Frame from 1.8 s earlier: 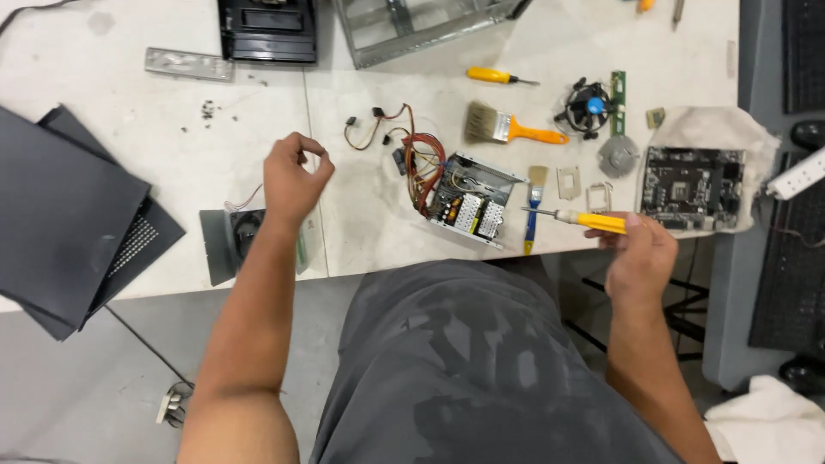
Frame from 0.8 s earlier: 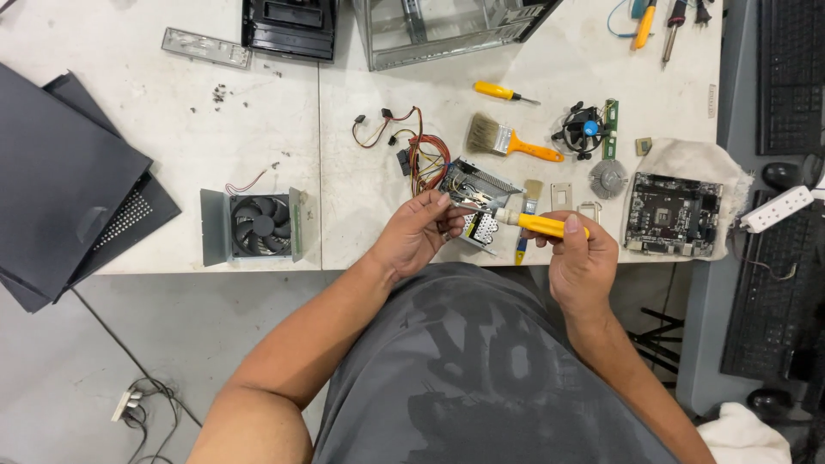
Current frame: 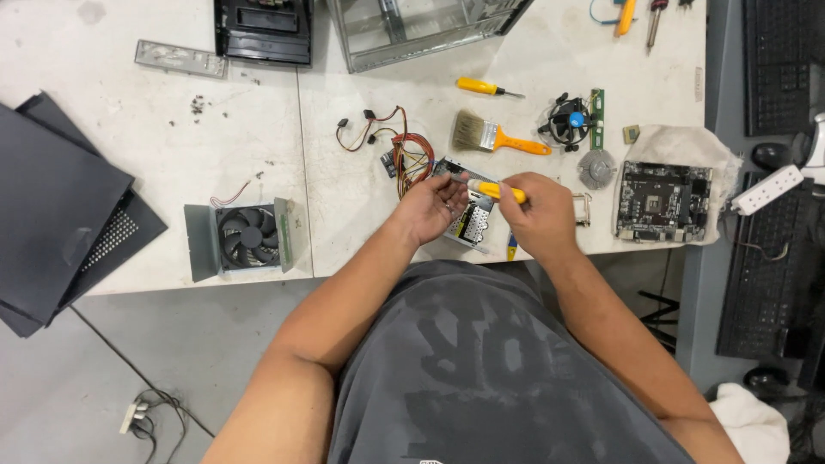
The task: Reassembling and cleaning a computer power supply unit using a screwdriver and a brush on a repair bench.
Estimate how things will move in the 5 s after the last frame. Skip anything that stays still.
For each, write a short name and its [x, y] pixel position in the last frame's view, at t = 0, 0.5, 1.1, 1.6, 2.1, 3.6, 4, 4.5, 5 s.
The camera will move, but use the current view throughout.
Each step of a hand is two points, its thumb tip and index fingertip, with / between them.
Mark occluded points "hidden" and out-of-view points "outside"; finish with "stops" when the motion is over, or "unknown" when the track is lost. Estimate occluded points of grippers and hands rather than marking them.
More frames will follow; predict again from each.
yellow screwdriver with white collar: [490, 189] [459, 177] [446, 145] [443, 143] [441, 144] hidden [436, 151] stops
open power supply unit with cables: [465, 209] [455, 209] [448, 205] stops
left hand: [449, 174]/[452, 181] [429, 170]/[433, 175] [420, 177]/[418, 181] [408, 171]/[408, 172] [423, 172]/[424, 180] [440, 169]/[435, 160] [440, 158]/[441, 162] [439, 163]/[444, 149] [439, 161]/[435, 149]
right hand: [499, 182]/[498, 186] [453, 171]/[467, 186] [436, 142]/[457, 157] [434, 139]/[452, 154] [430, 141]/[453, 157] [437, 145]/[451, 136] [428, 150]/[450, 139] [434, 155]/[446, 149] [432, 150]/[454, 163]

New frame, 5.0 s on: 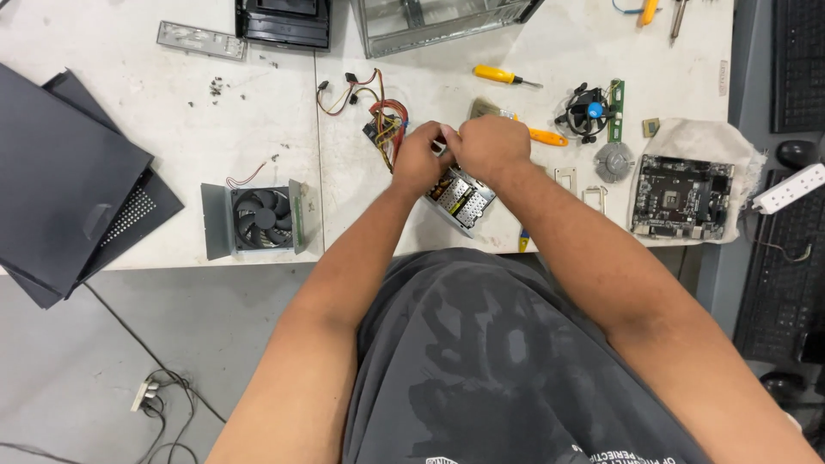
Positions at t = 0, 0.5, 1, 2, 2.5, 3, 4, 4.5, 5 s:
yellow screwdriver with white collar: [449, 136] [448, 137] hidden hidden [450, 140] [450, 140] [451, 140] [451, 146] [593, 196]
left hand: [455, 146]/[451, 135] [449, 150]/[448, 123] [454, 151]/[460, 121] [459, 146]/[454, 136] [449, 141]/[450, 154] [458, 156]/[458, 141] [454, 147]/[455, 136] [450, 159]/[447, 133] [266, 150]/[270, 147]
right hand: [449, 133]/[470, 148] [458, 139]/[466, 129] [457, 141]/[457, 136] [452, 132]/[478, 142] [441, 139]/[464, 131] [455, 143]/[470, 141] [446, 136]/[465, 131] [446, 143]/[470, 148] [627, 187]/[618, 189]

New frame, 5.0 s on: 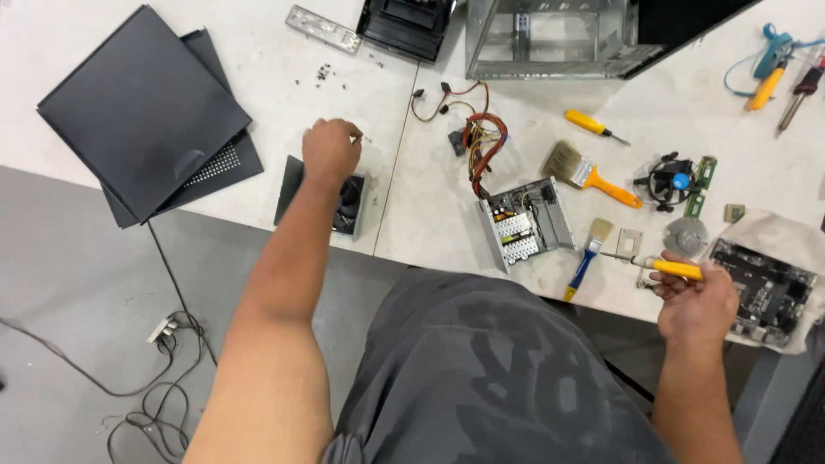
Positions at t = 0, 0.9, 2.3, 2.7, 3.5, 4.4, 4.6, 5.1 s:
yellow screwdriver with white collar: [663, 266] [674, 291] [606, 308] [590, 310] [582, 288] [540, 274] stops
left hand: [355, 139]/[358, 137] [386, 130]/[388, 130] [515, 289]/[512, 290] [534, 305]/[531, 307] [549, 270]/[543, 283] [523, 257]/[527, 244] stops
right hand: [703, 266]/[692, 266] [718, 292]/[685, 282] [628, 303]/[612, 301] [623, 322]/[605, 313] [559, 279]/[559, 271] [525, 271]/[527, 270] stops

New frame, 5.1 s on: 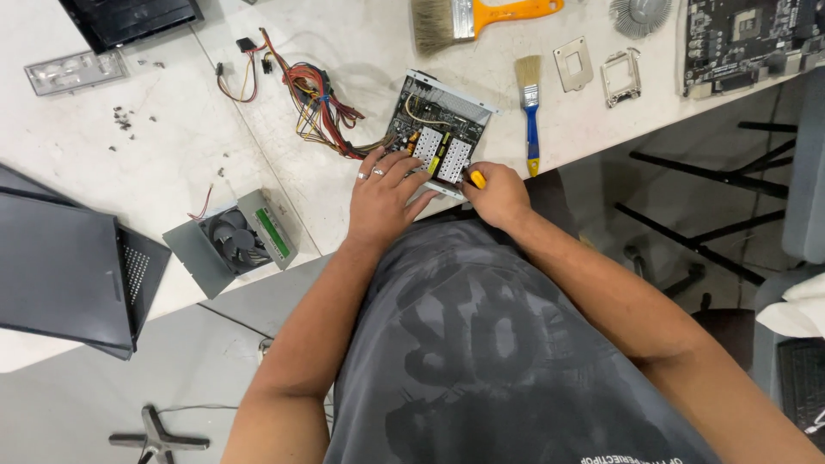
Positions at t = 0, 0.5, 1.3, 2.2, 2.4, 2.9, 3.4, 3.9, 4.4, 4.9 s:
yellow screwdriver with white collar: [477, 179] [477, 177] [526, 173] [498, 210] [497, 210] [508, 193] [513, 190] [507, 190] [505, 190] [519, 184]
right hand: [465, 183]/[469, 177] [465, 182]/[470, 178] [514, 172]/[520, 176] [495, 221]/[492, 201] [495, 221]/[490, 202] [510, 194]/[506, 182] [517, 184]/[513, 182] [508, 187]/[506, 181] [507, 190]/[505, 181] [530, 178]/[525, 173]

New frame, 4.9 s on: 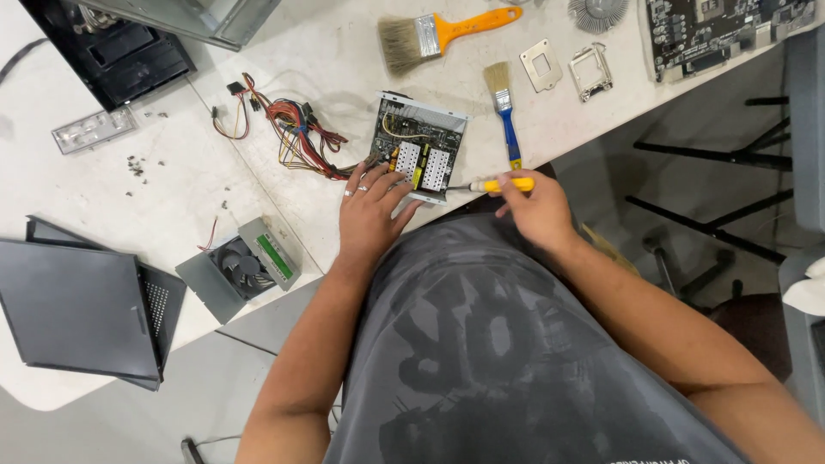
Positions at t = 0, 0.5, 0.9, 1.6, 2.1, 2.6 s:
yellow screwdriver with white collar: [496, 186] [493, 191] [489, 194] [494, 190] [492, 189] [479, 194]
right hand: [504, 179]/[502, 175] [497, 184]/[498, 184] [493, 188]/[494, 185] [499, 186]/[499, 181] [498, 186]/[498, 182] [478, 194]/[479, 186]

